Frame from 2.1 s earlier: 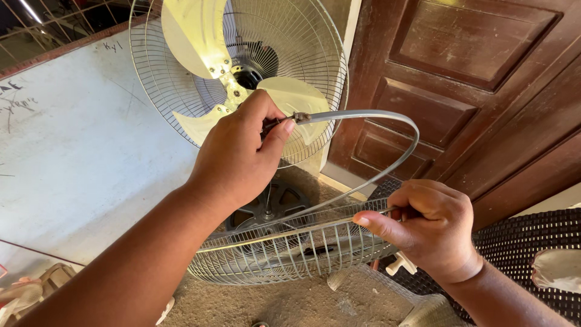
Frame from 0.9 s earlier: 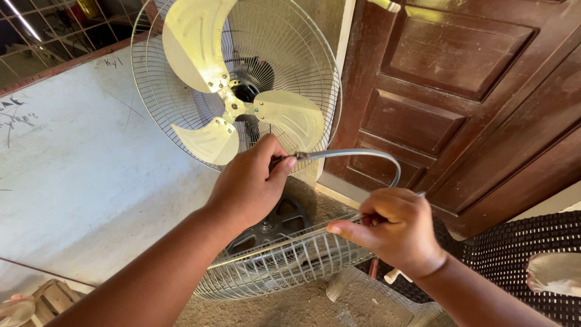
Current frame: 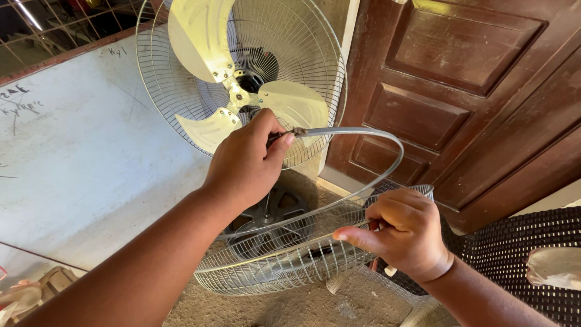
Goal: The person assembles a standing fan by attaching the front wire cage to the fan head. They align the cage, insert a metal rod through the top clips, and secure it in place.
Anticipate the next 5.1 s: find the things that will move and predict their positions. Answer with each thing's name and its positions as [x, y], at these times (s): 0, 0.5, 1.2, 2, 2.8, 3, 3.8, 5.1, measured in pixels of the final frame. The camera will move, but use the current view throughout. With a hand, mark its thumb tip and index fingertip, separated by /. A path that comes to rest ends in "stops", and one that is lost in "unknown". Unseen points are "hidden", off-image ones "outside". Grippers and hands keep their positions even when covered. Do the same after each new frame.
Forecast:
grey metal clamp ring: [350, 131] [355, 133] [354, 138] [358, 139] [358, 141] [357, 142] [365, 140] [362, 142]
left hand: [291, 138]/[276, 137] [295, 138]/[280, 135] [295, 145]/[279, 143] [300, 147]/[285, 146] [300, 148]/[286, 146] [299, 148]/[285, 146] [306, 151]/[291, 150] [303, 153]/[289, 152]

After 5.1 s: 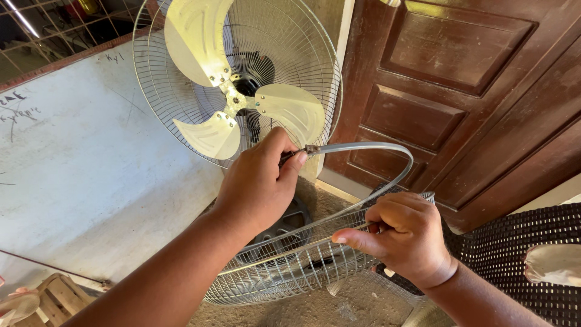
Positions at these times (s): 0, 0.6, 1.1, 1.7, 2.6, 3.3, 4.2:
front wire fan cage: [295, 265] [306, 256] [318, 232] [282, 245] [290, 225] [278, 215] [273, 197]
grey metal clamp ring: [361, 145] [373, 173] [351, 177] [326, 174] [322, 161] [282, 141] [281, 122]
left hand: [304, 156]/[289, 155] [325, 192]/[318, 192] [324, 175]/[311, 198] [330, 205]/[285, 181] [292, 172]/[280, 149] [172, 158]/[169, 177] [167, 129]/[163, 165]
right hand: [338, 246]/[376, 230] [334, 232]/[368, 217] [336, 183]/[370, 162] [355, 189]/[355, 187] [368, 177]/[360, 184] [391, 163]/[380, 169] [413, 155]/[392, 168]

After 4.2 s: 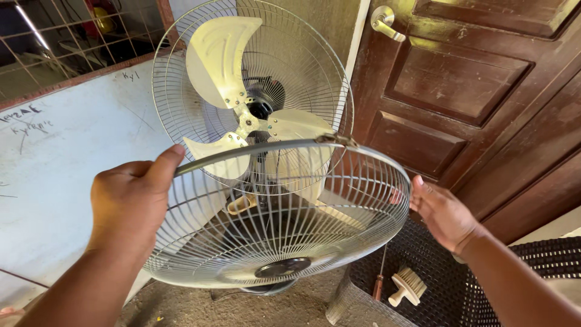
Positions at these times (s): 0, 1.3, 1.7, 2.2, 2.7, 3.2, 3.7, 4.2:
front wire fan cage: [280, 220] [301, 187] [311, 189] [290, 206] [283, 189] [288, 189] stops
grey metal clamp ring: [289, 144] [300, 75] [310, 76] [286, 77] [278, 51] [281, 52] [284, 51] [287, 53]
left hand: [178, 153]/[173, 188] [133, 148]/[138, 163] [128, 165]/[147, 158] [140, 224]/[150, 227] [131, 219]/[138, 227] [130, 217]/[130, 234] [113, 211]/[128, 210] [110, 207]/[122, 209]
right hand: [418, 178]/[397, 189] [423, 206]/[409, 196] [402, 228]/[379, 229] [406, 221]/[394, 220] [416, 210]/[400, 204] [418, 210]/[404, 202] [439, 201]/[422, 194] [464, 175]/[436, 176]

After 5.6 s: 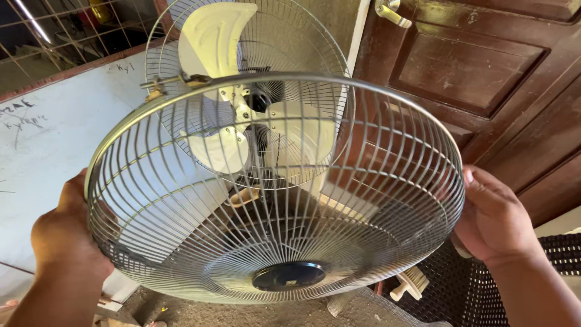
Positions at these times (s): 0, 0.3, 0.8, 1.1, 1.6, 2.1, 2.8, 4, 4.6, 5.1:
front wire fan cage: [277, 195] [282, 193] [272, 202] [266, 206] [252, 222] [263, 224] [268, 216] [270, 246] [278, 258] [273, 250]
grey metal clamp ring: [277, 76] [283, 74] [273, 96] [268, 105] [259, 136] [267, 142] [275, 135] [271, 192] [280, 200] [277, 201]
left hand: [73, 186]/[98, 168] [79, 174]/[103, 161] [63, 153]/[81, 158] [58, 164]/[78, 170] [60, 170]/[73, 181] [124, 169]/[114, 205] [129, 158]/[112, 204] [166, 165]/[149, 217] [183, 169]/[159, 218] [174, 170]/[158, 221]
right hand: [468, 173]/[450, 179] [474, 179]/[454, 172] [471, 200]/[451, 196] [462, 200]/[444, 196] [442, 234]/[428, 227] [399, 198]/[399, 207] [407, 190]/[399, 183] [370, 223]/[372, 228] [365, 236]/[363, 234] [360, 231]/[363, 221]

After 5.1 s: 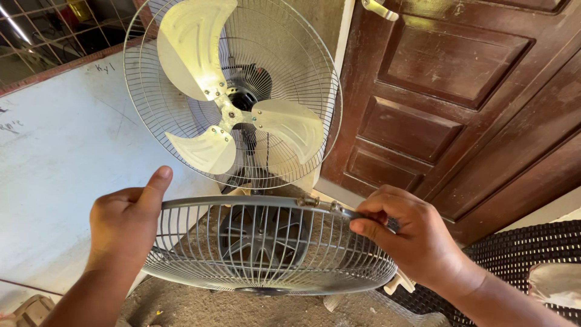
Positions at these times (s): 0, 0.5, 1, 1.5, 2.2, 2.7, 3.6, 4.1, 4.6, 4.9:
front wire fan cage: [269, 249] [275, 248] [285, 258] [285, 250] [264, 269] [270, 258] [291, 269] [310, 284] [314, 239] [280, 217]
grey metal clamp ring: [271, 201] [273, 180] [279, 195] [276, 186] [278, 233] [268, 212] [295, 228] [314, 230] [313, 171] [263, 129]
left hand: [166, 173]/[151, 226] [186, 173]/[180, 210] [220, 194]/[210, 228] [180, 193]/[188, 209] [257, 209]/[226, 245] [133, 214]/[146, 251] [229, 210]/[222, 222] [304, 208]/[287, 245] [206, 195]/[194, 244] [102, 226]/[117, 228]
right hand: [353, 226]/[356, 217] [347, 202]/[356, 213] [341, 198]/[336, 179] [362, 174]/[371, 199] [327, 200]/[333, 228] [385, 177]/[393, 215] [370, 183]/[380, 228] [314, 194]/[335, 225] [450, 176]/[427, 185] [416, 138]/[399, 159]

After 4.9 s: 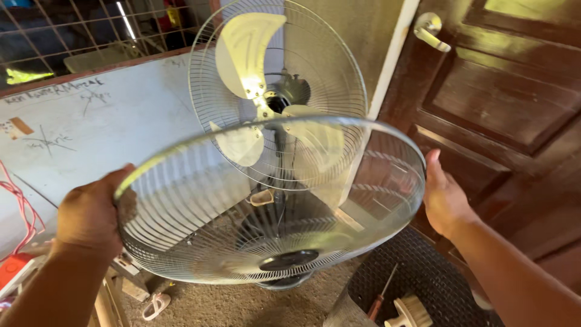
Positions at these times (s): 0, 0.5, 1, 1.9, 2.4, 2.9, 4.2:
front wire fan cage: [274, 204] [247, 146] [262, 99] [259, 72] [263, 74] [265, 80] [262, 80]
grey metal clamp ring: [274, 121] [249, 27] [261, 12] outside outside outside outside
left hand: [123, 171]/[134, 176] [117, 169]/[129, 165] [199, 33]/[204, 51] [193, 24]/[196, 33] [196, 21]/[202, 35] [205, 17]/[205, 35] [178, 57]/[189, 79]
right hand: [438, 159]/[420, 181] [404, 101]/[397, 103] [312, 12]/[318, 21] [333, 3]/[338, 17] outside/[341, 3] [346, 4]/[349, 18] [351, 14]/[354, 25]

